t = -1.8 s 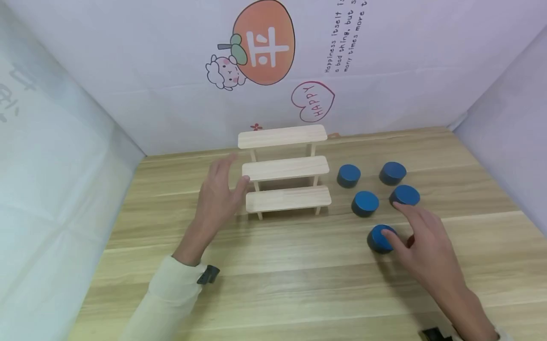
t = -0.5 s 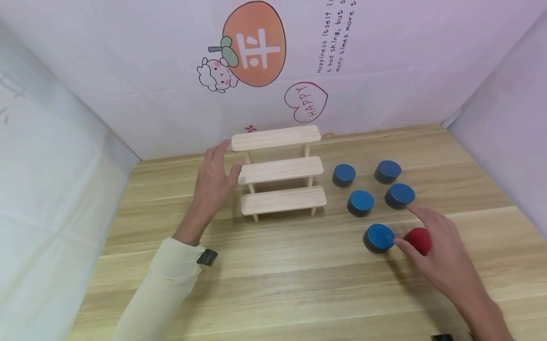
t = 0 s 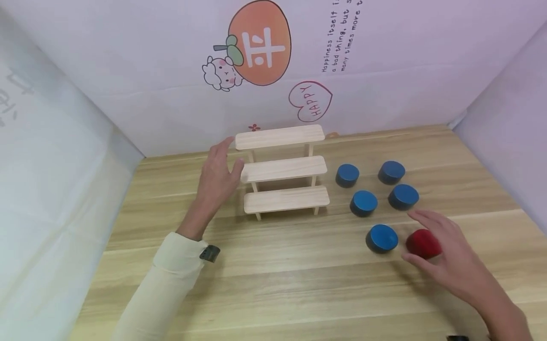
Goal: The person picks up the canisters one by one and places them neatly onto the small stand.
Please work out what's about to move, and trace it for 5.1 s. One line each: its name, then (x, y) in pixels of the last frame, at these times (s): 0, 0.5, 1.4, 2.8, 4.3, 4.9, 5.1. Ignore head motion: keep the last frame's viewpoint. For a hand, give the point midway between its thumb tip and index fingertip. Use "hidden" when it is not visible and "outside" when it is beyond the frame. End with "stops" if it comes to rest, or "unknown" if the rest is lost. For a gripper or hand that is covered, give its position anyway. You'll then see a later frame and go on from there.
right hand: (410, 235) (423, 238) (457, 238) (468, 240) (443, 241) (436, 243) (433, 243)

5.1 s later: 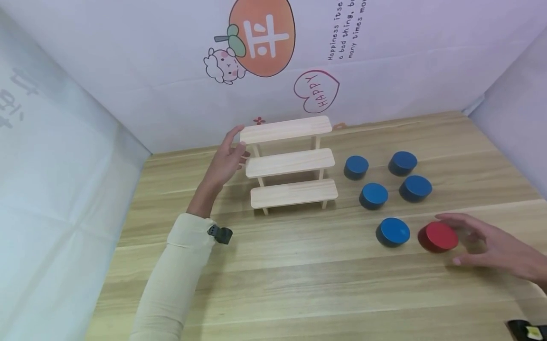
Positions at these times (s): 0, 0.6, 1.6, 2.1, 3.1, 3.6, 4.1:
red round canister: (439, 237) (439, 237) (442, 235) (437, 225) (430, 203) (418, 197) (402, 188)
right hand: (447, 236) (443, 237) (445, 232) (442, 222) (435, 202) (424, 196) (408, 186)

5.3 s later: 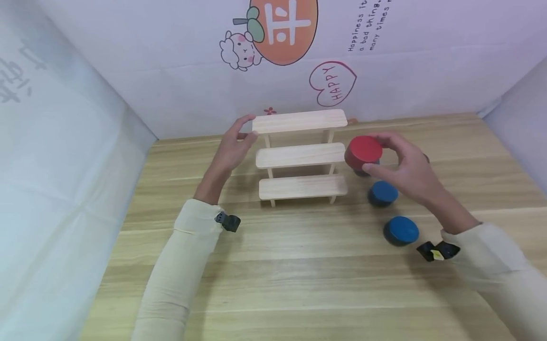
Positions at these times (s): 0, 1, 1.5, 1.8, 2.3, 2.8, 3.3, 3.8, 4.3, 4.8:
red round canister: (363, 153) (318, 123) (302, 114) (296, 112) (277, 114) (274, 112) (273, 116) stops
right hand: (370, 149) (324, 120) (309, 112) (302, 110) (282, 112) (280, 110) (278, 115) (278, 116) (293, 106) (323, 103)

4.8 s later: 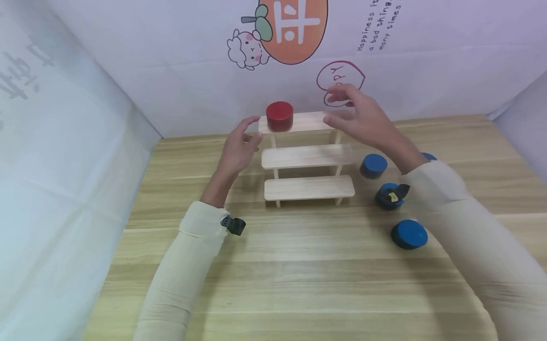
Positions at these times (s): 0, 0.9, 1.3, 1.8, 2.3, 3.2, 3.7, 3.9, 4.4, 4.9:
right hand: (331, 103) (377, 119) (395, 127) (418, 146) (431, 165) (450, 186) (462, 196) (462, 203) (459, 214) (448, 226)

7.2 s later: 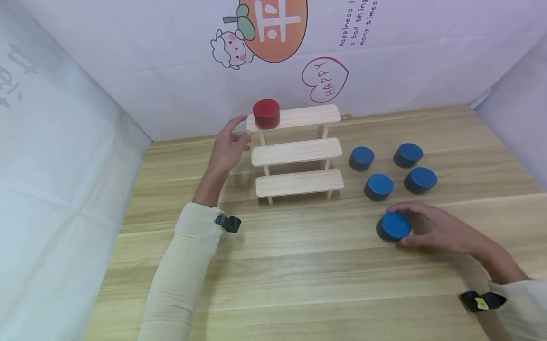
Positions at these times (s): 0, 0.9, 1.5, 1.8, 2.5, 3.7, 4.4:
blue round canister: (394, 226) (391, 219) (381, 200) (375, 196) (365, 175) (344, 136) (344, 110)
right hand: (397, 226) (393, 218) (384, 198) (377, 195) (368, 173) (348, 132) (348, 105)

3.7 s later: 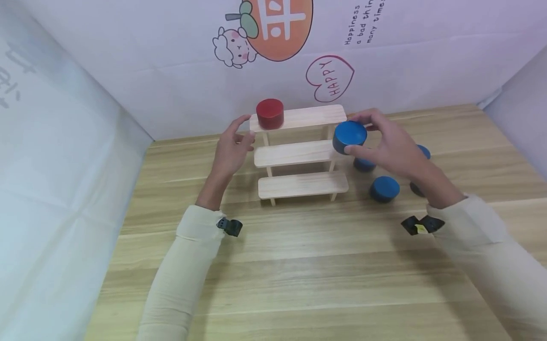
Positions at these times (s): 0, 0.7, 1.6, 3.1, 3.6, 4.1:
blue round canister: (350, 137) (350, 111) (334, 105) (325, 108) stops
right hand: (353, 133) (354, 106) (338, 98) (333, 98) (349, 104) (364, 115)

